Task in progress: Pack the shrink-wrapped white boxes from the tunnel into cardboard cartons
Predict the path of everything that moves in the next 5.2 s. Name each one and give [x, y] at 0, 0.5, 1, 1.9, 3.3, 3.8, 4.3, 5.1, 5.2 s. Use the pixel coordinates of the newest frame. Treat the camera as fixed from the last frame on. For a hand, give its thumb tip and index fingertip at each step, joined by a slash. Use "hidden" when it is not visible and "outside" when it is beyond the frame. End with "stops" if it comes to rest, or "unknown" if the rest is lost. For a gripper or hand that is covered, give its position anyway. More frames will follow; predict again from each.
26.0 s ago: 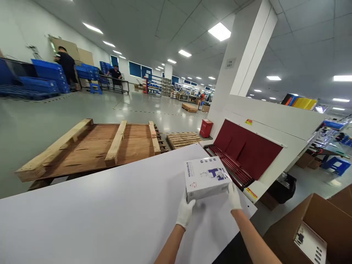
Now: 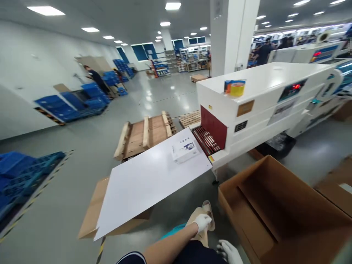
shrink-wrapped white box: [185, 150] [182, 153] [181, 156] [152, 187] [133, 185] stops
shrink-wrapped white box: hidden hidden [200, 140] [200, 140] [188, 148] [175, 172] [161, 181] [167, 171] [164, 171]

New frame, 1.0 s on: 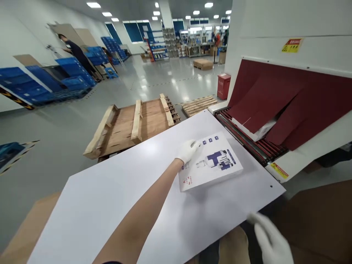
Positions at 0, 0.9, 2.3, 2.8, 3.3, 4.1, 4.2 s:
shrink-wrapped white box: [209, 163] outside [88, 242] stops
shrink-wrapped white box: [254, 128] [254, 128] [217, 144] [196, 198] outside [176, 197] [170, 195]
left hand: [199, 142]/[198, 143] outside [172, 179]/[170, 166] unknown

